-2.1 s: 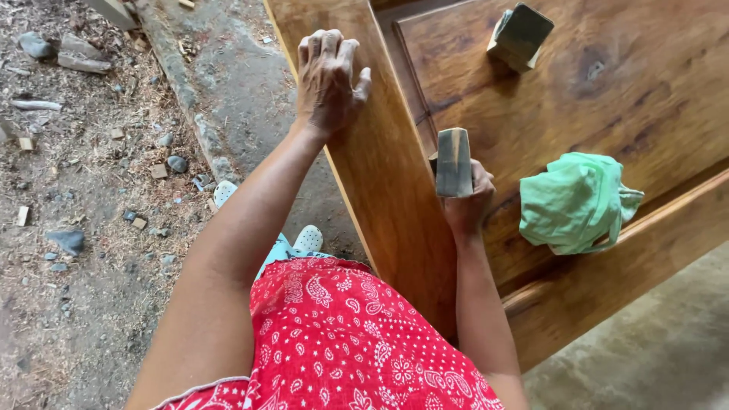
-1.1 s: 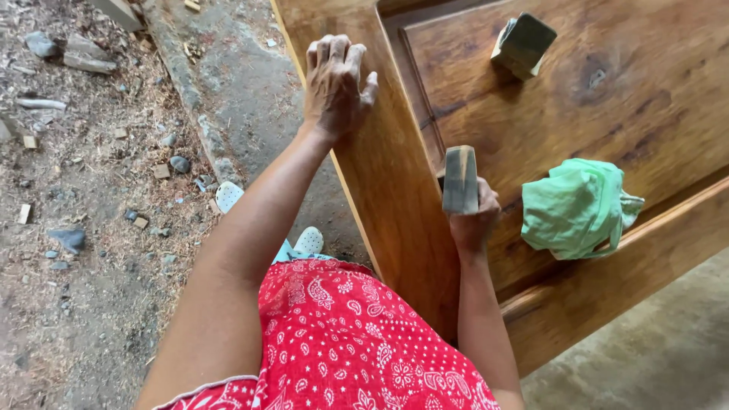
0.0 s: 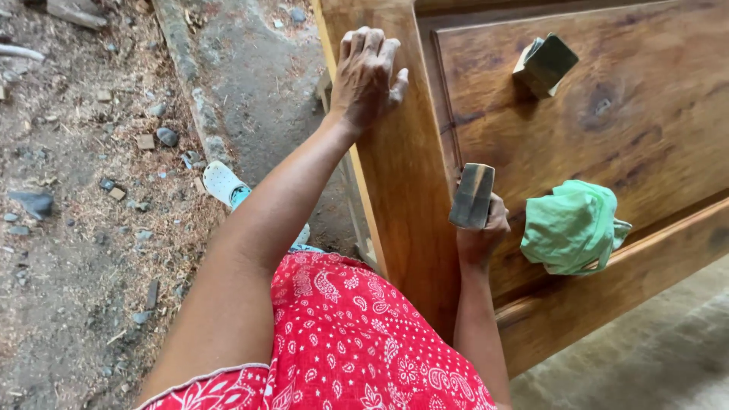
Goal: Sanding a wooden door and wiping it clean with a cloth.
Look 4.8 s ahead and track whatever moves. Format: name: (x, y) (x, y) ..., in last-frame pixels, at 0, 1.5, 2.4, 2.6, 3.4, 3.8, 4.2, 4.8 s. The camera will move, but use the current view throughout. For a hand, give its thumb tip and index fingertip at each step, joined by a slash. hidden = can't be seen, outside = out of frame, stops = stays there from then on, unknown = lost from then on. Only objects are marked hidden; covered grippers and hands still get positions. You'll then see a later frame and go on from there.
folded grey sandpaper: (472, 196) (517, 285) (483, 215) (482, 205) (483, 225) (461, 197) (462, 201) (463, 228)
left hand: (400, 71)/(391, 45) (460, 230)/(457, 206) (433, 175)/(431, 153) (393, 152)/(390, 127) (392, 146)/(388, 123) (392, 141)/(390, 119) stops
right hand: (464, 204)/(476, 199) (504, 273)/(511, 270) (466, 229)/(479, 220) (469, 225)/(474, 217) (482, 225)/(499, 233) (458, 202)/(471, 209) (448, 207)/(463, 216) (461, 224)/(469, 234)

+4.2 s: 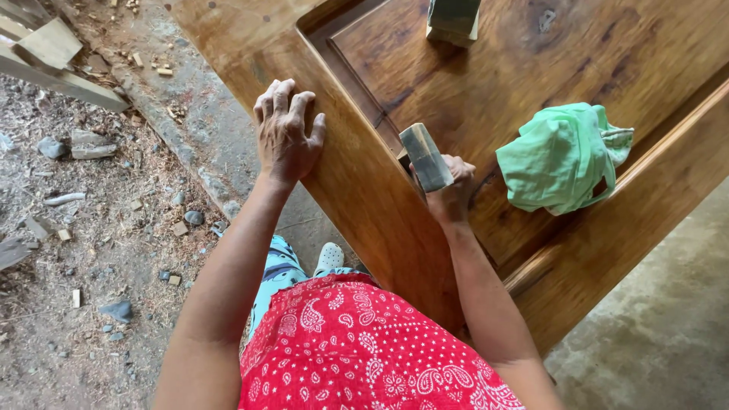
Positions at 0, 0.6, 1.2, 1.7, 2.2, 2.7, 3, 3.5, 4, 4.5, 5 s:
folded grey sandpaper: (425, 158) (424, 185) (411, 201) (422, 204) (413, 202) (407, 198) (412, 205) (409, 194) (417, 201) (410, 189) (406, 187)
right hand: (413, 169)/(429, 174) (422, 182)/(430, 189) (413, 189)/(410, 180) (420, 217)/(420, 182) (411, 200)/(414, 179) (408, 195)/(414, 179) (411, 200)/(417, 182) (408, 199)/(415, 174) (413, 205)/(419, 178) (423, 181)/(422, 170) (413, 182)/(415, 167)

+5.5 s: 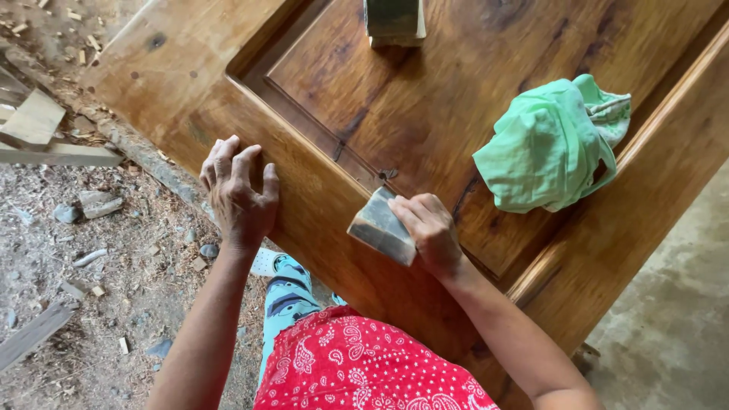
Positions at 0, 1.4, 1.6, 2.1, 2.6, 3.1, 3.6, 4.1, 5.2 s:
folded grey sandpaper: (383, 227) (359, 205) (381, 221) (381, 217) (376, 213) (375, 215) (373, 211) (366, 205) (379, 206)
light green cloth: (549, 143) (549, 143) (549, 143) (549, 143) (549, 143) (549, 143) (549, 143) (549, 143) (578, 6)
left hand: (270, 162)/(256, 145) (269, 159)/(255, 143) (271, 159)/(257, 143) (270, 157)/(258, 142) (268, 157)/(256, 142) (269, 157)/(256, 142) (269, 155)/(255, 140) (269, 154)/(254, 139) outside
right hand: (391, 210)/(386, 198) (374, 189)/(372, 182) (391, 209)/(391, 196) (394, 208)/(391, 186) (386, 196)/(383, 187) (381, 190)/(379, 187) (385, 188)/(380, 184) (378, 185)/(375, 181) (385, 199)/(391, 187)

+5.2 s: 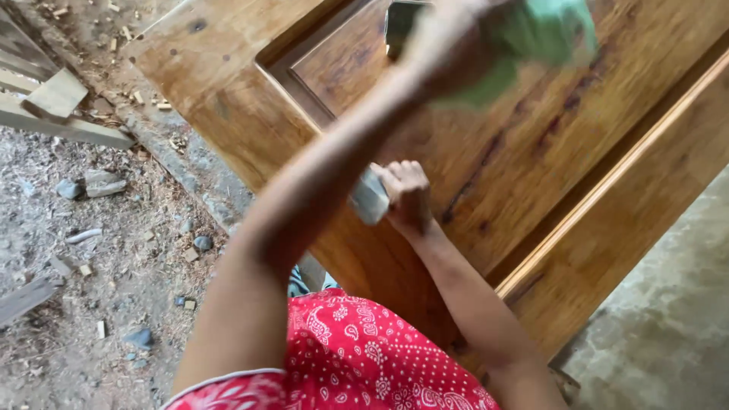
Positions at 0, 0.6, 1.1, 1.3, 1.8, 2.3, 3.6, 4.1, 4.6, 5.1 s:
folded grey sandpaper: (368, 195) (697, 333) (691, 377) (692, 381) (696, 405) (659, 355) (348, 168) (347, 165) (342, 159) (342, 160)
light green cloth: (526, 40) (534, 328) (144, 26) (170, 3) (531, 331) (345, 155) (124, 63) (143, 91) (131, 70) (133, 69)
left hand: (505, 26)/(500, 17) (525, 325)/(552, 324) (345, 135)/(342, 132) (188, 21)/(179, 30) (535, 348)/(557, 329) (327, 152)/(339, 147) (111, 67)/(115, 55) (195, 65)/(163, 95) (182, 55)/(146, 82) (176, 57)/(133, 81)
right hand: (373, 189)/(380, 179) (719, 333)/(727, 330) (691, 373)/(714, 375) (685, 373)/(688, 369) (705, 404)/(724, 401) (641, 332)/(646, 334) (365, 160)/(363, 143) (357, 146)/(357, 148) (354, 147)/(355, 141) (353, 155)/(355, 138)

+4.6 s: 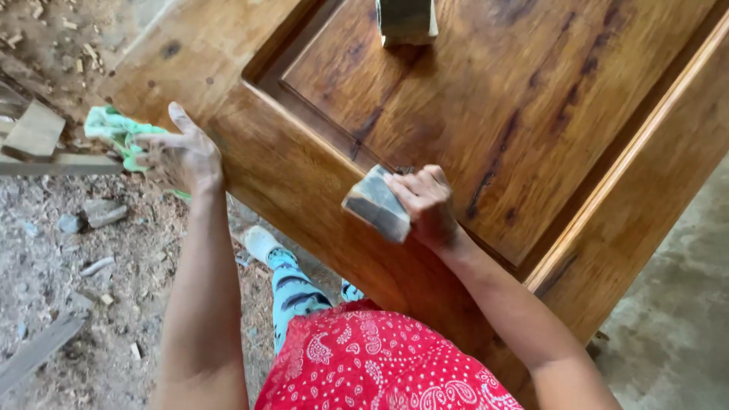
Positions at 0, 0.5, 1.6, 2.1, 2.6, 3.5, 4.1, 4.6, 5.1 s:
folded grey sandpaper: (377, 204) (377, 203) (400, 219) (408, 230) (396, 215) (399, 217) (380, 210) (391, 216) (401, 225)
left hand: (173, 102)/(140, 138) (167, 107)/(126, 139) (165, 106)/(126, 142) (166, 110)/(126, 143) (167, 111)/(126, 145) (166, 113)/(128, 149) (171, 115)/(144, 146) (174, 113)/(143, 143) (166, 114)/(128, 147)
right hand: (389, 191)/(388, 180) (388, 196)/(387, 176) (409, 207)/(406, 188) (417, 218)/(415, 202) (406, 204)/(405, 185) (407, 204)/(406, 185) (391, 189)/(388, 186) (401, 196)/(395, 190) (412, 212)/(410, 195)

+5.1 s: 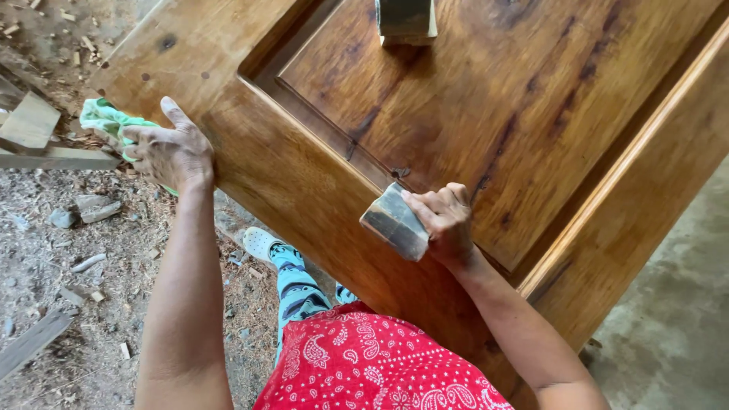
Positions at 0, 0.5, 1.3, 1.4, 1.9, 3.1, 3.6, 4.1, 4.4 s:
folded grey sandpaper: (395, 222) (376, 203) (403, 224) (406, 225) (413, 232) (398, 217) (397, 219) (394, 220) (402, 225)
left hand: (164, 101)/(122, 132) (166, 96)/(142, 124) (172, 104)/(142, 133) (171, 103)/(135, 134) (165, 104)/(129, 138) (169, 106)/(124, 139) (175, 103)/(145, 130) stops
right hand: (406, 209)/(405, 193) (386, 186)/(384, 180) (407, 204)/(402, 196) (414, 210)/(411, 198) (415, 221)/(411, 204) (405, 205)/(403, 186) (408, 199)/(400, 191) stops

